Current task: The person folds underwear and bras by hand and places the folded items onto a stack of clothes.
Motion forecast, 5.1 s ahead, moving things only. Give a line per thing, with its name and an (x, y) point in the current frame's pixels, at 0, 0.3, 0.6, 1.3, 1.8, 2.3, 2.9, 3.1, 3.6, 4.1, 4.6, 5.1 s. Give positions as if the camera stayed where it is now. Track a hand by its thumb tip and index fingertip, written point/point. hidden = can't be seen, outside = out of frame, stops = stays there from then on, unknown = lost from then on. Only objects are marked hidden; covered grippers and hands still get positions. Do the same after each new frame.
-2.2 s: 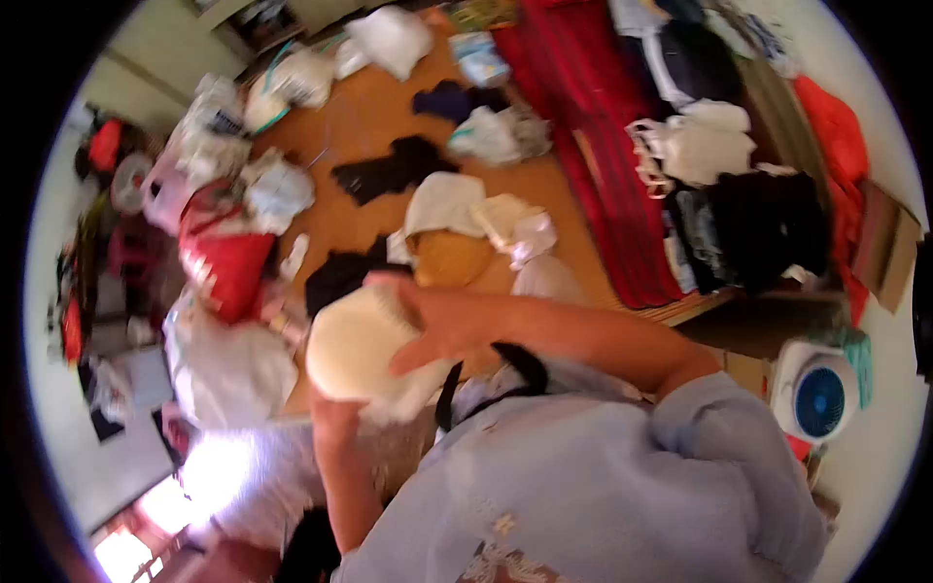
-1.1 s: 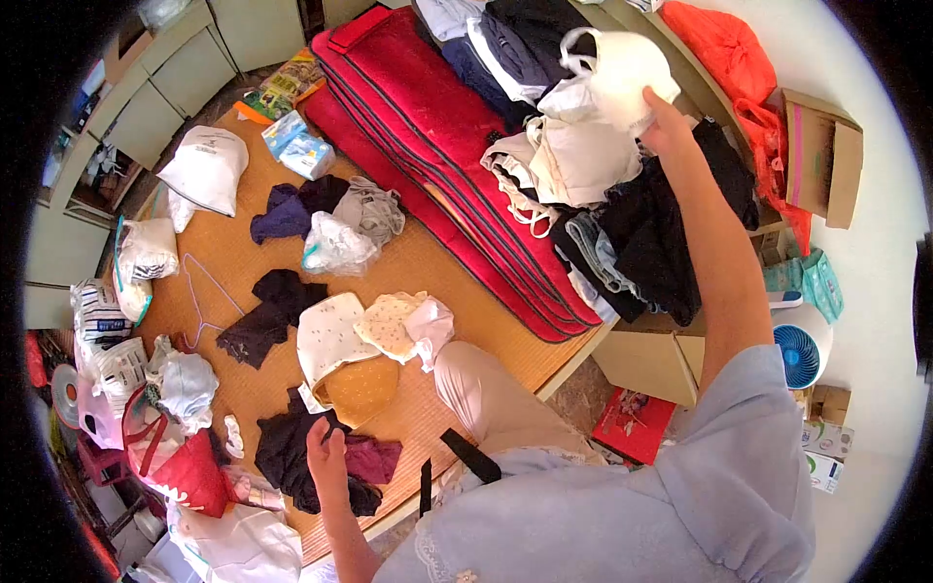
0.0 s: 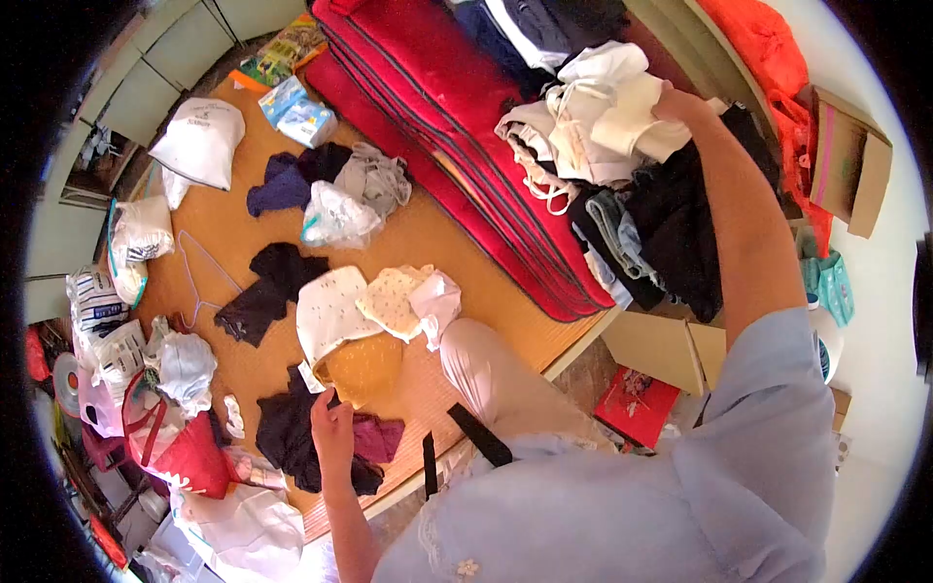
cream bra: (637, 117) (617, 127) (638, 112) (638, 112) (638, 112) (638, 112) (638, 112) (638, 112) (638, 112) (638, 112) hidden hidden
pale yellow patterned underwear: (391, 299) (391, 299) (391, 299) (395, 299) (378, 293) (331, 353) (293, 479) (305, 489) (295, 528) (526, 276) (645, 138) hidden
pale pink underwear: (436, 303) (436, 303) (436, 303) (431, 325) (418, 328) (374, 408) (333, 521) (290, 541) (342, 524) (415, 404) (631, 82) (630, 107)
left hand: (345, 406)/(330, 391) (367, 403)/(354, 390) (380, 398)/(367, 385) (400, 333)/(387, 336) (376, 314)/(370, 309) (333, 388)/(329, 367) (291, 503)/(284, 472) (307, 518)/(297, 484) (311, 536)/(315, 499) (335, 451)/(358, 426) (342, 403)/(352, 398) (345, 390)/(353, 384)
right hand: (654, 111)/(664, 82) (625, 140)/(645, 115) (640, 121)/(650, 95) (418, 299)/(414, 296) (434, 308)/(426, 307) (377, 387)/(370, 374) (336, 536)/(310, 504) (335, 571)/(315, 555) (339, 541)/(313, 524) (419, 415)/(396, 371) (663, 86)/(665, 92) (633, 102)/(647, 105)

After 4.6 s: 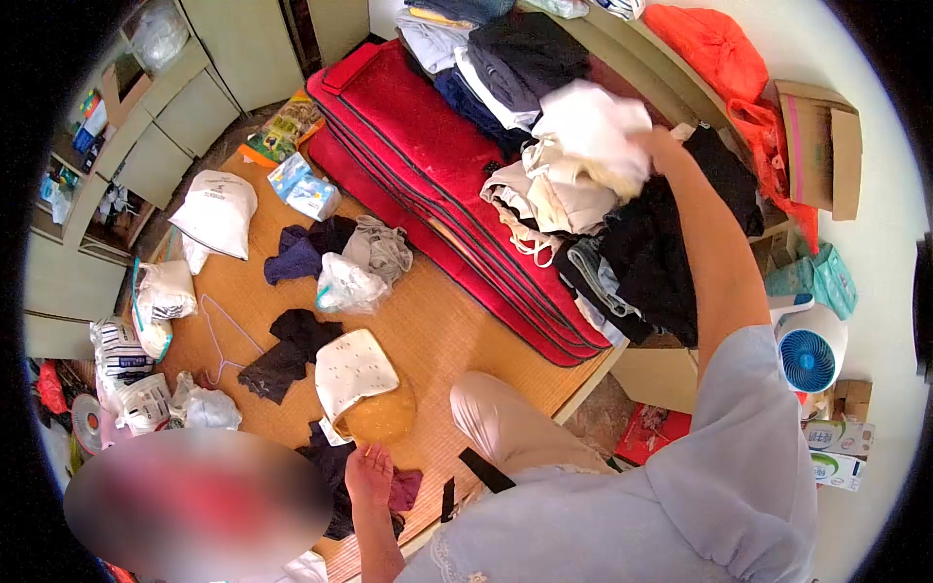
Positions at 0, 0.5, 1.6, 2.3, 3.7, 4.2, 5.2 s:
pale pink underwear: (595, 128) (596, 154) (388, 430) hidden hidden hidden hidden
black garment with straps: (329, 466) (329, 466) (329, 466) (329, 492) outside (299, 529) (309, 516)
mustard and white dotted garment: (364, 388) (364, 388) (364, 388) (364, 388) (364, 388) (364, 388) (311, 444)
left hand: (359, 449)/(367, 445) (361, 439)/(368, 433) (406, 513)/(409, 512) (373, 538)/(375, 544) outside (319, 566)/(304, 563) (317, 476)/(315, 472)
right hand: (623, 127)/(628, 131) (596, 150)/(612, 149) (401, 442)/(374, 402) outside (379, 458)/(357, 439) (356, 407)/(344, 369) (330, 307)/(301, 280)

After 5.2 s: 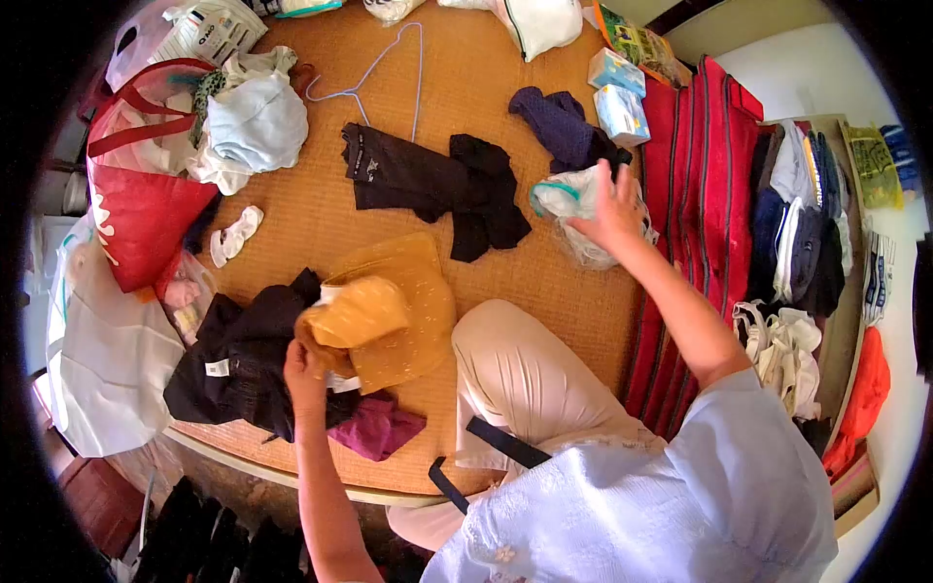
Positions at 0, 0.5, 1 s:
mustard and white dotted garment: (376, 313) (453, 352) (453, 352)
clear zip bag of white items with teal seal: (580, 207) (606, 202) (587, 271)
left hand: (316, 344)/(314, 334) (332, 410)/(302, 397) (535, 283)/(539, 241)
right hand: (583, 219)/(607, 165) (639, 196)/(625, 188) (638, 234)/(606, 226)

